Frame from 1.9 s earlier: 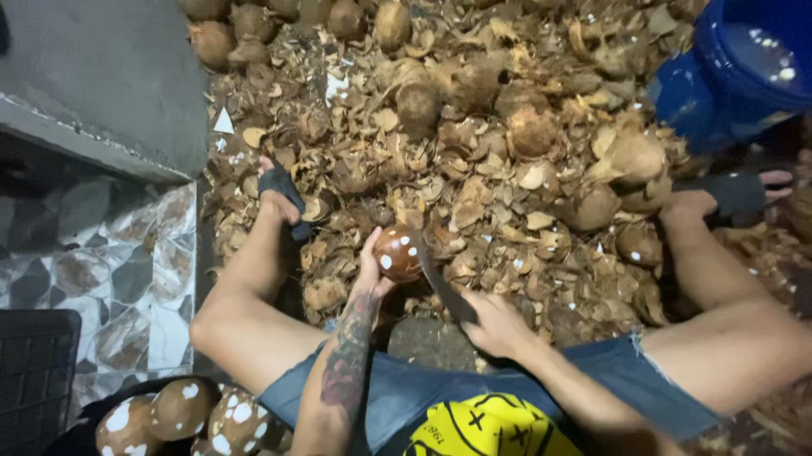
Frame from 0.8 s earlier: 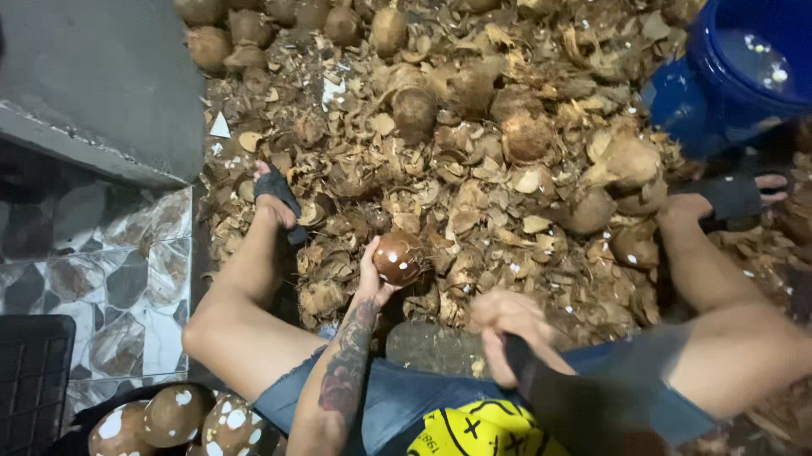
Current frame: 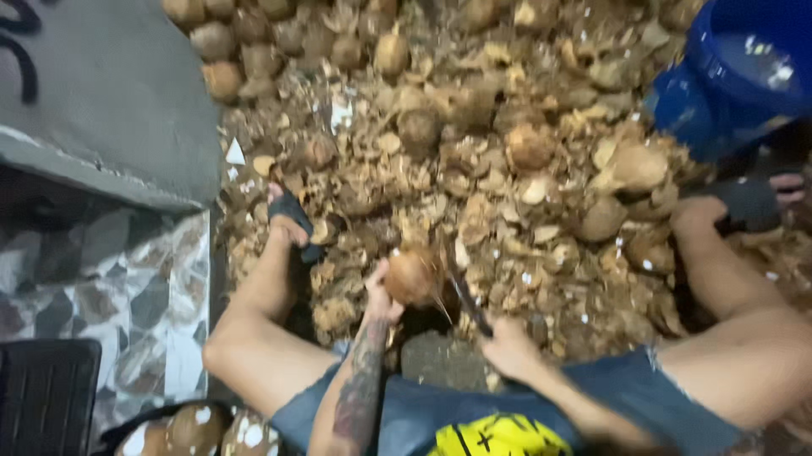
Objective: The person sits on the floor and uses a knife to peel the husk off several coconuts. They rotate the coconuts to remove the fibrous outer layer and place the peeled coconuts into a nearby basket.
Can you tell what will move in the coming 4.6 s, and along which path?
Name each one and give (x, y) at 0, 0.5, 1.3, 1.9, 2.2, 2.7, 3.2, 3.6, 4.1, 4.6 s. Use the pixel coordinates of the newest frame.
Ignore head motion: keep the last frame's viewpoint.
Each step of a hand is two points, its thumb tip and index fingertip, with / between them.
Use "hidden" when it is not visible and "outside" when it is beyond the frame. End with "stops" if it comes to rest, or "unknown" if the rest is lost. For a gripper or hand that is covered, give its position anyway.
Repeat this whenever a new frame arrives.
reddish-brown coconut with white chips: (412, 276) (415, 277) (414, 265) (407, 256) (384, 233) (396, 258) (401, 251) (414, 254) (390, 241) (403, 261)
curved knife with black handle: (466, 296) (471, 308) (458, 300) (461, 295) (480, 289) (571, 390) (528, 326) (465, 300) (486, 326) (543, 405)
left hand: (389, 253)/(405, 248) (388, 255)/(405, 255) (384, 252)/(406, 243) (382, 244)/(408, 237) (344, 230)/(383, 212) (370, 242)/(394, 239) (377, 236)/(403, 235) (393, 240)/(413, 238) (351, 237)/(400, 220) (385, 248)/(402, 243)
right hand: (472, 350)/(476, 349) (484, 344)/(482, 346) (471, 350)/(462, 325) (449, 354)/(453, 346) (473, 354)/(491, 356) (481, 339)/(481, 338) (488, 351)/(489, 354) (480, 349)/(481, 348) (490, 372)/(493, 375) (477, 345)/(485, 362)

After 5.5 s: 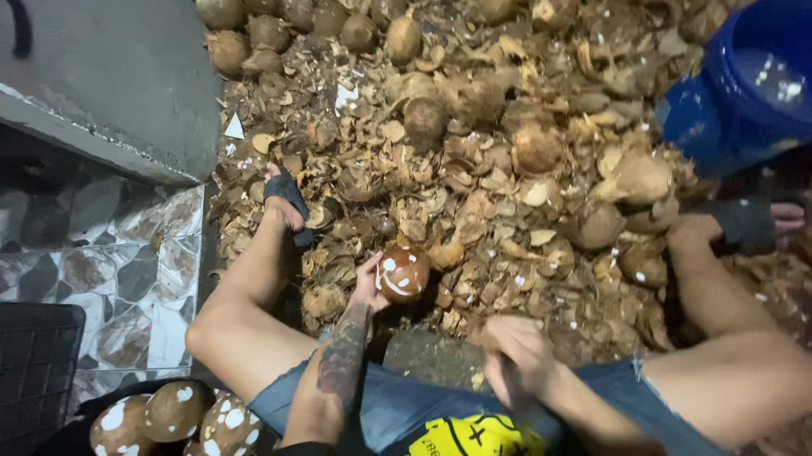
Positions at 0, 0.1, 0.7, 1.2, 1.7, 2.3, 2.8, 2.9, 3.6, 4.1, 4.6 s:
reddish-brown coconut with white chips: (403, 274) (402, 278) (400, 271) (401, 271) (350, 236) outside outside outside hidden hidden hidden
curved knife with black handle: (523, 399) (448, 323) (458, 305) (470, 257) hidden hidden hidden hidden (484, 273) (468, 291) (468, 253)
dull brown round coconut: (425, 119) (425, 119) (425, 119) (425, 119) (425, 119) (425, 119) (425, 119) (425, 119) (425, 119) (422, 127) (389, 195)
left hand: (382, 257)/(406, 260) (387, 258)/(405, 259) (380, 252)/(398, 247) (388, 254)/(402, 257) (341, 208)/(341, 202) outside outside outside (362, 143)/(358, 136) (447, 116)/(400, 121) (360, 189)/(387, 187)
right hand: (488, 359)/(489, 366) (479, 365)/(468, 346) (479, 350)/(475, 346) (481, 300)/(492, 286) (382, 240)/(376, 214) (127, 431)/(72, 417) (175, 416)/(157, 409) (178, 388)/(157, 383) (562, 227)/(553, 238) (683, 235)/(681, 244) (479, 312)/(473, 289)

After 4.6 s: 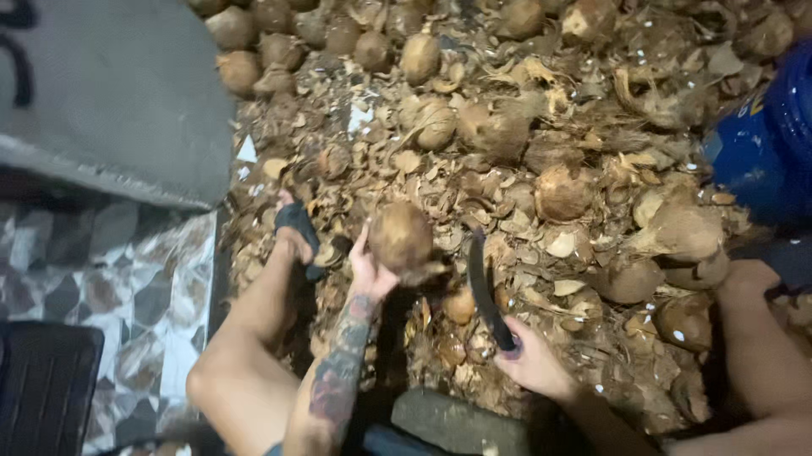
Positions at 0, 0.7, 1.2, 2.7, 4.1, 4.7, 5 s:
curved knife with black handle: (486, 301) outside outside (458, 377) (473, 353) (476, 370) (440, 379)
dull brown round coconut: (401, 237) (402, 309) (406, 310) (408, 313) (410, 314) (399, 319) (403, 309)
left hand: (369, 232)/(399, 226) (371, 301)/(397, 295) (375, 303)/(402, 294) (377, 298)/(407, 299) (380, 312)/(409, 299) (374, 312)/(395, 298) (385, 307)/(405, 296)
right hand: (496, 365)/(490, 337) outside/(464, 448) outside (473, 421)/(467, 420) (481, 414)/(485, 422) (487, 436)/(501, 448) (460, 430)/(467, 436)

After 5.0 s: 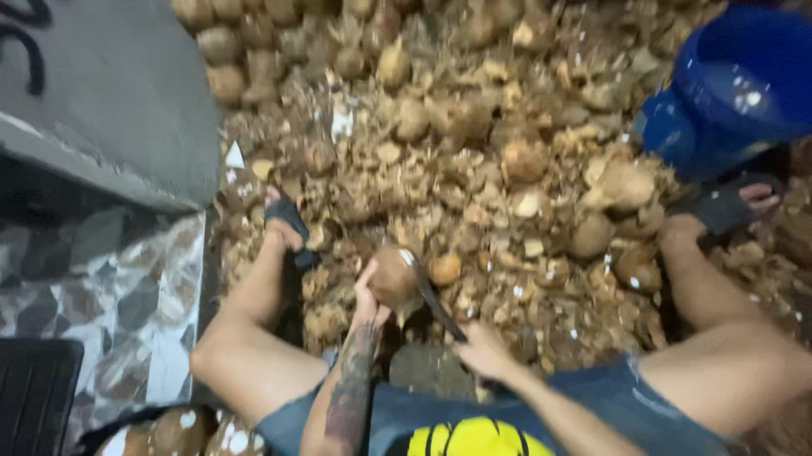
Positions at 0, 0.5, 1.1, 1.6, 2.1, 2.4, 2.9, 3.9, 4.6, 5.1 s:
curved knife with black handle: (435, 304) (441, 317) (461, 298) (477, 260) (442, 305) (462, 278) (502, 278) (480, 334) (455, 297) (459, 323)
dull brown round coconut: (395, 275) (401, 275) (411, 277) (408, 278) (406, 280) (400, 275) (397, 267) (398, 278) (391, 272) (412, 290)
left hand: (379, 269)/(396, 262) (382, 270)/(393, 260) (391, 267)/(409, 261) (380, 262)/(402, 261) (389, 264)/(407, 263) (373, 261)/(402, 260) (369, 266)/(396, 264) (376, 265)/(397, 265) (365, 261)/(399, 254) (394, 268)/(410, 267)
right hand: (455, 355)/(462, 358) (455, 415)/(459, 410) (463, 370)/(471, 378) (481, 326)/(488, 330) (470, 352)/(466, 356) (476, 345)/(483, 348) (496, 327)/(500, 334) (481, 367)/(478, 368) (474, 355)/(481, 363) (478, 366)/(481, 371)

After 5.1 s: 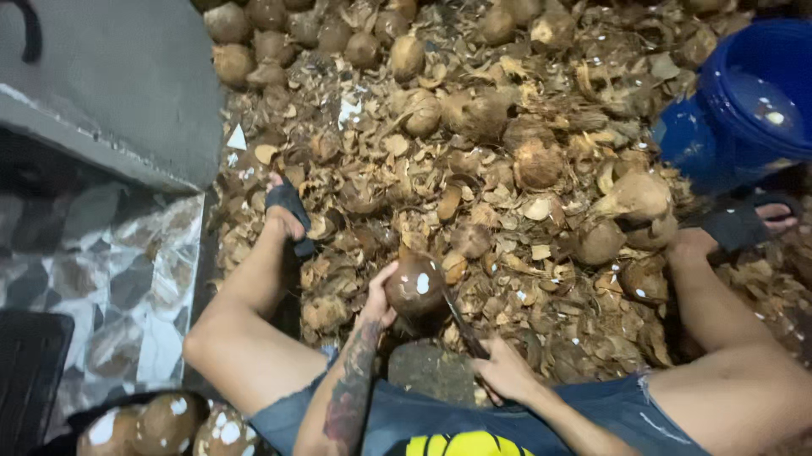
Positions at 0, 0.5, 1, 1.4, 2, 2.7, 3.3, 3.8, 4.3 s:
curved knife with black handle: (462, 323) (536, 394) (545, 316) (465, 310) (475, 341) (460, 272) (444, 308) (444, 310) (468, 345)
dull brown round coconut: (415, 286) (405, 271) (396, 271) (393, 260) (400, 265) (388, 256) (396, 263) stops
left hand: (398, 262)/(414, 262) (383, 258)/(403, 256) (374, 257)/(380, 251) (356, 248)/(388, 242) (374, 252)/(394, 247) (358, 253)/(387, 243) (368, 251)/(395, 245) (366, 255)/(390, 251) (372, 255)/(384, 251)
right hand: (478, 369)/(481, 373) (459, 368)/(469, 378) (484, 367)/(492, 370) (471, 361)/(480, 361) (471, 371)/(473, 374) (457, 339)/(464, 342) (457, 370)/(458, 368) (457, 358)/(462, 365) (469, 353)/(474, 366)

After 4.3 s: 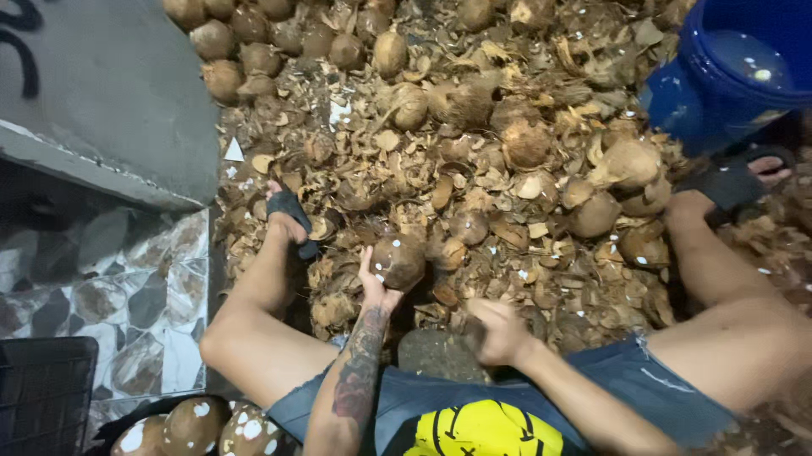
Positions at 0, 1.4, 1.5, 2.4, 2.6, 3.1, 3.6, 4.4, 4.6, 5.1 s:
curved knife with black handle: (469, 327) (466, 293) (463, 257) (498, 373) (455, 310) (471, 295) (419, 291) (481, 269) (491, 266) (484, 288)
dull brown round coconut: (397, 261) (400, 259) (402, 257) (409, 272) (417, 274) (373, 253) (381, 264) (412, 272) (416, 277) (358, 179)
left hand: (371, 254)/(383, 249) (369, 252)/(400, 241) (367, 253)/(403, 241) (388, 258)/(411, 259) (394, 256)/(412, 250) (337, 261)/(370, 244) (351, 259)/(373, 249) (395, 258)/(406, 256) (407, 257)/(413, 256) (335, 162)/(339, 154)
right hand: (471, 334)/(478, 346) (470, 337)/(475, 336) (477, 323)/(478, 312) (471, 358)/(477, 360) (476, 360)/(481, 361) (478, 358)/(487, 361) (454, 336)/(446, 331) (498, 313)/(507, 308) (507, 302)/(516, 297) (392, 202)/(388, 174)

